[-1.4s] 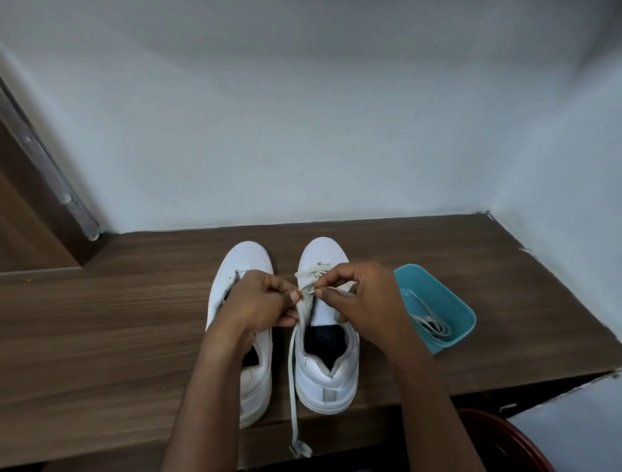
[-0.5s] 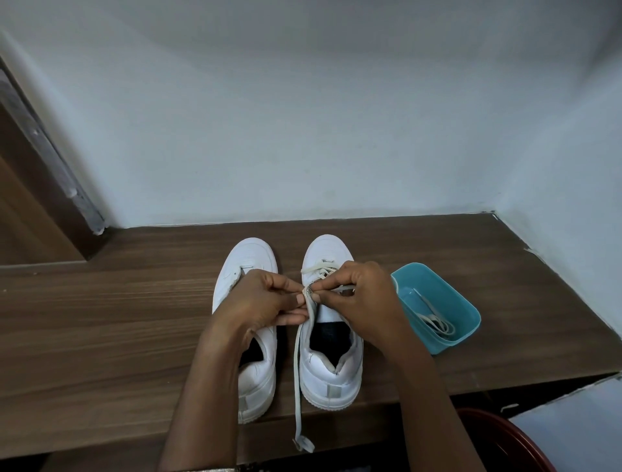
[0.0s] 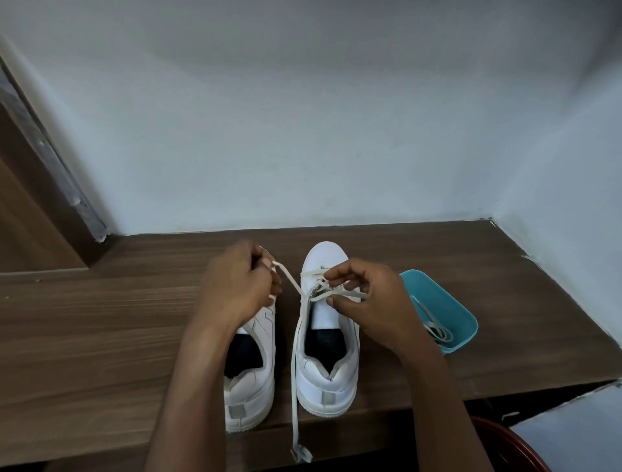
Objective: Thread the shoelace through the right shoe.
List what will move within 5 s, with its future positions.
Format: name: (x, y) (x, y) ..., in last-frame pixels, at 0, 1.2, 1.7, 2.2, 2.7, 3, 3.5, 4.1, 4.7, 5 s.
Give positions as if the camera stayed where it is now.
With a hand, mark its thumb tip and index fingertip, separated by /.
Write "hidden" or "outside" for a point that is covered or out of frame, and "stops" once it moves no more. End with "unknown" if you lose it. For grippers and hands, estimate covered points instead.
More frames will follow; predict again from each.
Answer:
off-white shoelace: (313, 294) (319, 272) (323, 270) (313, 284) (312, 289) (316, 293) (313, 291) (318, 299) (324, 294) (317, 293)
left hand: (259, 259)/(270, 265) (300, 249)/(303, 246) (307, 270)/(304, 249) (302, 262)/(307, 268) (271, 251)/(285, 258) (288, 259)/(302, 267) (276, 252)/(291, 260) (291, 286)/(296, 288) (316, 294)/(303, 310) (298, 278)/(304, 291)
right hand: (327, 298)/(327, 280) (348, 252)/(343, 252) (329, 252)/(318, 248) (327, 306)/(344, 291) (339, 316)/(343, 307) (329, 304)/(334, 278) (325, 295)/(317, 283) (332, 306)/(340, 283) (334, 299)/(341, 284) (337, 302)/(333, 291)

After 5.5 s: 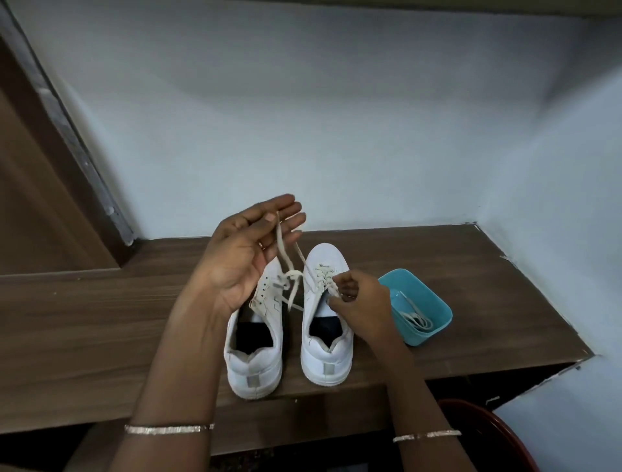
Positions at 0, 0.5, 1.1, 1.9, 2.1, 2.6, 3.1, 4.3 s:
white sneaker: (326, 316) (326, 315) (326, 315) (326, 318) (328, 321) (336, 325) (336, 329) (330, 324)
off-white shoelace: (296, 275) (309, 263) (311, 280) (325, 284) (330, 285) (334, 290) (339, 290) (330, 290)
left hand: (277, 219)/(292, 205) (286, 219)/(298, 200) (270, 241)/(254, 232) (318, 277)/(319, 283) (331, 292)/(332, 293) (341, 296)/(332, 306) (338, 294)/(334, 302) (272, 277)/(280, 280)
right hand: (330, 299)/(332, 285) (328, 240)/(319, 266) (361, 275)/(354, 273) (329, 304)/(340, 288) (342, 294)/(345, 292) (340, 296)/(342, 296) (343, 301)/(341, 292) (416, 255)/(414, 256)

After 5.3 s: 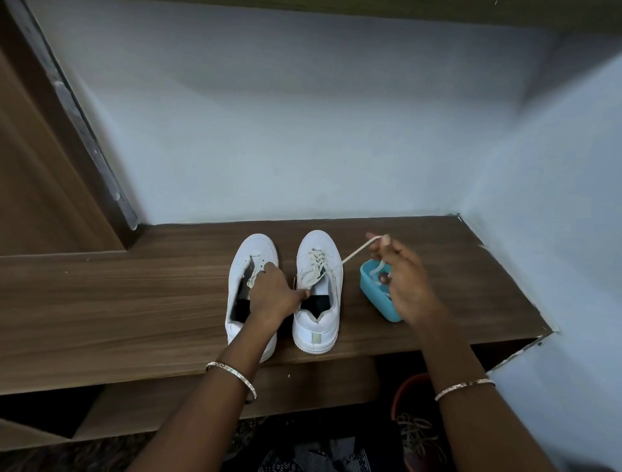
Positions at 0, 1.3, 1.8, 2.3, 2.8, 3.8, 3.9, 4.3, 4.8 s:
off-white shoelace: (321, 270) (317, 266) (315, 272) (316, 272) (321, 268) (321, 259) (327, 255) (314, 267) (311, 277)
left hand: (310, 291)/(279, 281) (291, 277)/(294, 278) (293, 287)/(295, 286) (298, 278)/(297, 289) (332, 229)/(323, 256) (323, 223)/(326, 231) (325, 220)/(321, 245) (315, 227)/(325, 247) (277, 305)/(299, 289)
right hand: (383, 237)/(372, 253) (355, 265)/(357, 278) (356, 271)/(356, 286) (354, 272)/(355, 287) (345, 227)/(338, 250) (332, 213)/(329, 241) (337, 222)/(323, 253) (307, 263)/(294, 290) (328, 283)/(320, 285)

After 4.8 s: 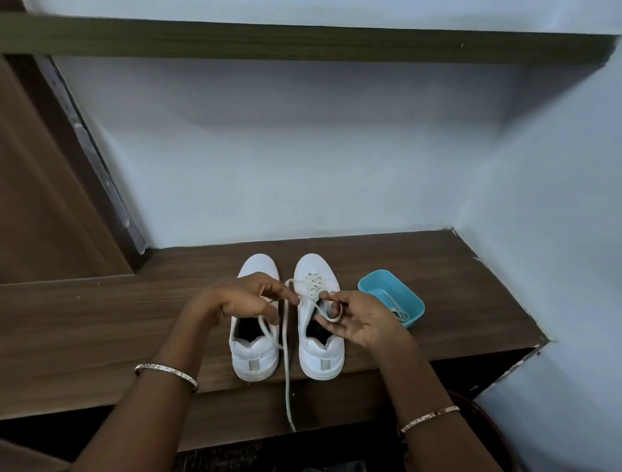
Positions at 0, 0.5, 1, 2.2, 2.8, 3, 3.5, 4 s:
off-white shoelace: (309, 294) (310, 304) (315, 288) (318, 288) (323, 290) (319, 289) stops
left hand: (278, 322)/(299, 306) (314, 284)/(316, 299) (319, 287)/(316, 288) (311, 283)/(310, 288) (317, 280)/(314, 286) (319, 279)/(315, 287) (283, 293)/(286, 297) (303, 266)/(308, 281)
right hand: (326, 300)/(319, 301) (317, 293)/(320, 303) (325, 276)/(322, 286) (358, 269)/(361, 288) (341, 300)/(351, 286) (321, 287)/(328, 289) (361, 302)/(358, 306) (349, 272)/(342, 278)

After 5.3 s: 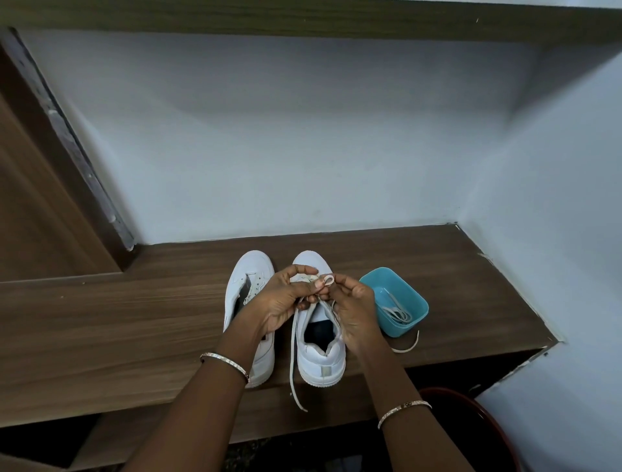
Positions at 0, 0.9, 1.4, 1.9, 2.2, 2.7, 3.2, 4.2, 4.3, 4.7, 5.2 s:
off-white shoelace: (320, 285) (317, 292) (316, 294) (315, 295) (316, 294) (315, 294) (313, 299) (314, 299) (314, 299) (320, 295) (305, 302)
left hand: (322, 285)/(319, 274) (314, 287)/(322, 279) (312, 286)/(312, 298) (314, 288)/(317, 300) (314, 291)/(316, 291) (290, 285)/(297, 278) (273, 295)/(276, 286) (302, 301)/(291, 306) (308, 304)/(295, 307) (315, 304)/(323, 290) (275, 300)/(286, 297)
right hand: (325, 284)/(321, 279) (322, 277)/(323, 277) (323, 300)/(323, 293) (313, 301)/(323, 297) (327, 292)/(328, 294) (354, 285)/(350, 289) (362, 296)/(362, 305) (334, 296)/(340, 286) (327, 286)/(328, 274) (348, 264)/(332, 259) (313, 349)/(307, 342)

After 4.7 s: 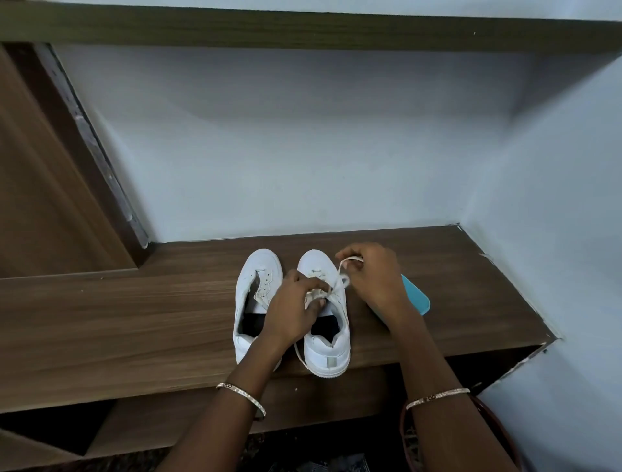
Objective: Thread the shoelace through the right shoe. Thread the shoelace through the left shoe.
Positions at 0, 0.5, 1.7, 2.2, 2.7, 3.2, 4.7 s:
off-white shoelace: (328, 285) (314, 291) stops
off-white shoelace: (401, 308) (401, 308) (401, 308) (396, 306) (392, 305) (387, 271) (277, 277)
left hand: (321, 298)/(329, 286) (283, 294)/(294, 291) (315, 309)/(315, 325) (333, 286)/(335, 281) (371, 295)/(374, 295) (358, 288)/(361, 283) (257, 274)/(234, 271)
right hand: (353, 260)/(337, 256) (320, 339)/(315, 332) (346, 296)/(349, 296) (387, 298)/(389, 289) (397, 301)/(392, 293) (384, 262)/(388, 262) (328, 244)/(310, 245)

